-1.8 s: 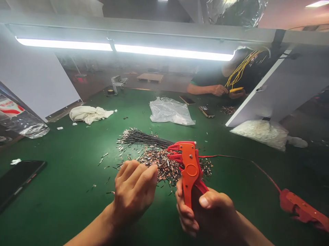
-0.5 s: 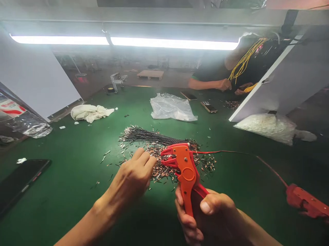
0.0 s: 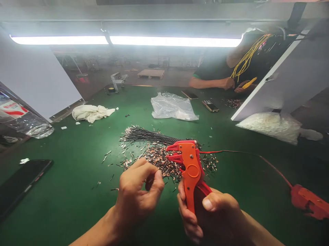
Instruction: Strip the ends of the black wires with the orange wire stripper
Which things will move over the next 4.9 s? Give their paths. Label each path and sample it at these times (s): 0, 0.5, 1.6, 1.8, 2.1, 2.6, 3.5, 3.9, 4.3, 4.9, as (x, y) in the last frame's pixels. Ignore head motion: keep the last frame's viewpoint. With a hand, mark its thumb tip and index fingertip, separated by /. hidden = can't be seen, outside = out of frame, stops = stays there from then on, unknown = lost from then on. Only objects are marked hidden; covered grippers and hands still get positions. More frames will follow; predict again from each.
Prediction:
orange wire stripper: (192, 171) (192, 171) (210, 159) (196, 165) (190, 168) (188, 169) (190, 185) (189, 180) (188, 182) (186, 179)
thin black wire: (162, 178) (166, 180) hidden hidden hidden hidden (173, 183) stops
left hand: (157, 171)/(157, 187) (164, 178)/(156, 196) (190, 218)/(189, 227) (187, 219)/(191, 226) (192, 231)/(188, 243) (196, 239)/outside (169, 180)/(170, 199) (173, 184)/(174, 203) (172, 182)/(173, 198) (172, 181)/(171, 199)
right hand: (206, 207)/(185, 200) (205, 208)/(184, 200) (213, 190)/(195, 171) (210, 200)/(191, 179) (204, 211)/(182, 188) (204, 216)/(178, 188) (190, 221)/(175, 208) (185, 204)/(179, 212) (184, 200)/(180, 208) (181, 200)/(178, 207)

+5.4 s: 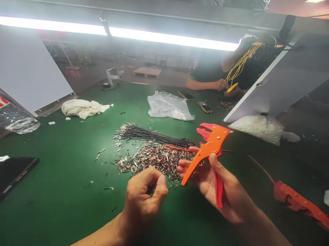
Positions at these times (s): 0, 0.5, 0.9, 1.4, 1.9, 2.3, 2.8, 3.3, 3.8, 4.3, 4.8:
orange wire stripper: (212, 149) (192, 159) (190, 158) (185, 165) (188, 166) (186, 170) (181, 165) (184, 173) (184, 176) (182, 179) (181, 175)
left hand: (159, 177)/(159, 193) (181, 207)/(184, 219) (160, 184)/(166, 195) (159, 183)/(161, 198) (155, 182)/(157, 199) (159, 186)/(160, 206) (192, 220)/(182, 230) (157, 181)/(160, 203) (162, 183)/(163, 205) (167, 185)/(167, 204) (168, 184)/(166, 200)
right hand: (208, 154)/(192, 152) (190, 182)/(182, 176) (190, 184)/(182, 181) (188, 187)/(182, 199) (196, 201)/(180, 196) (196, 220)/(173, 197) (204, 217)/(178, 189) (198, 231)/(171, 193) (194, 234)/(171, 203) (184, 215)/(173, 211) (180, 200)/(176, 204)

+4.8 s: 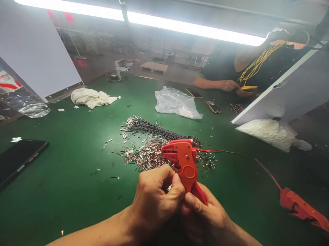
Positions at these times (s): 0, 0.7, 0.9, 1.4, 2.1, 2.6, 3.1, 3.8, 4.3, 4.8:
orange wire stripper: (188, 172) (188, 168) (208, 154) (210, 154) (209, 153) (201, 167) (198, 166) (194, 160) (194, 171) (192, 172)
thin black wire: hidden (179, 174) (181, 176) (187, 181) (188, 182) (166, 155) (179, 174) (176, 171) (175, 169) (179, 172)
left hand: (175, 179)/(173, 194) (173, 174)/(173, 188) (178, 178)/(180, 187) (181, 184)/(185, 191) (179, 181)/(184, 188) (160, 160)/(163, 156) (169, 174)/(177, 175) (192, 210)/(195, 220) (165, 171)/(170, 171) (173, 176)/(176, 179)
right hand: (187, 196)/(181, 200) (188, 184)/(183, 199) (200, 173)/(192, 174) (197, 177)/(193, 170) (200, 183)/(193, 170) (208, 214)/(188, 195) (211, 218)/(187, 194) (211, 217)/(180, 179) (197, 221)/(178, 186) (193, 219)/(176, 189)

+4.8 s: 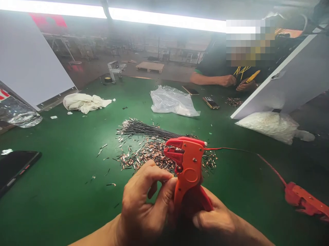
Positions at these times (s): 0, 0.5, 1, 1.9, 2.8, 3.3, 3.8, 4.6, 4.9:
orange wire stripper: (190, 174) (196, 179) (197, 178) (197, 184) (199, 180) (197, 175) (202, 163) (209, 149) (214, 152)
thin black wire: (175, 176) (175, 177) (155, 155) (160, 158) (161, 156) (161, 153) (163, 155) (175, 170) (183, 179)
left hand: (170, 181)/(172, 184) (167, 177)/(170, 182) (149, 156)/(147, 158) (158, 156)/(152, 164) (159, 153)/(155, 160) (159, 153)/(159, 156) (159, 156)/(160, 158) (168, 170)/(175, 173) (172, 181)/(181, 184)
right hand: (194, 226)/(174, 194) (207, 234)/(179, 215) (206, 229)/(178, 199) (208, 226)/(182, 212) (206, 218)/(191, 222) (206, 213)/(191, 214) unknown

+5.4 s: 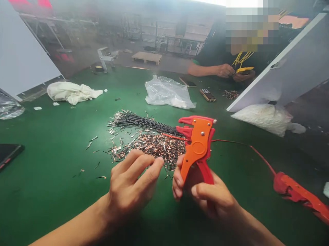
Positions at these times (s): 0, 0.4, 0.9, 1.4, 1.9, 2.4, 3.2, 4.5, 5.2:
orange wire stripper: (198, 148) (185, 165) (187, 167) (188, 165) (209, 141) (197, 149) (193, 166) (190, 172) (190, 173)
thin black wire: (163, 160) (150, 147) (150, 146) (151, 150) (172, 175) (175, 176) (150, 143) (150, 149) (150, 150)
left hand: (154, 167)/(164, 164) (139, 154)/(149, 152) (139, 154)/(150, 152) (140, 155)/(149, 158) (164, 182)/(168, 188) (169, 187)/(173, 187) (141, 146)/(145, 147) (140, 146)/(147, 155) (140, 147)/(148, 159)
right hand: (190, 193)/(180, 168) (188, 224)/(169, 192) (189, 219)/(171, 195) (191, 211)/(172, 194) (196, 172)/(191, 157) (184, 180)/(181, 166) (191, 209)/(175, 189) (198, 218)/(190, 221) (196, 214)/(186, 218)

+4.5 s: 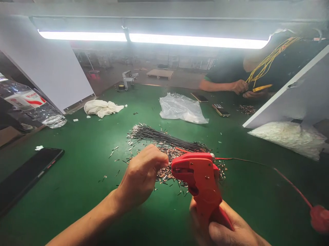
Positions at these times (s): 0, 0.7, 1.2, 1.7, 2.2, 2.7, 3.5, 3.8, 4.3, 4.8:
orange wire stripper: (207, 190) (206, 191) (207, 190) (204, 188) (218, 167) (213, 169) (200, 170) (195, 172) (192, 173) (206, 165)
thin black wire: (169, 163) (169, 164) (169, 164) (169, 161) (169, 160) (190, 188) (189, 189) hidden hidden hidden
left hand: (160, 160)/(167, 168) (161, 161)/(168, 172) (162, 160)/(168, 171) (162, 159)/(166, 166) (161, 160)/(166, 166) (183, 190)/(182, 195) (182, 191)/(182, 198) (182, 191)/(183, 200) (178, 193)/(179, 206) (172, 177)/(176, 185)
right hand: (216, 236)/(207, 241) (214, 233)/(203, 238) (214, 229)/(206, 226) (205, 209)/(196, 229) (214, 196)/(199, 188) (197, 190)/(196, 187) (191, 196)/(192, 190) (194, 199)/(193, 192) (198, 201)/(193, 191) (197, 183)/(198, 178)

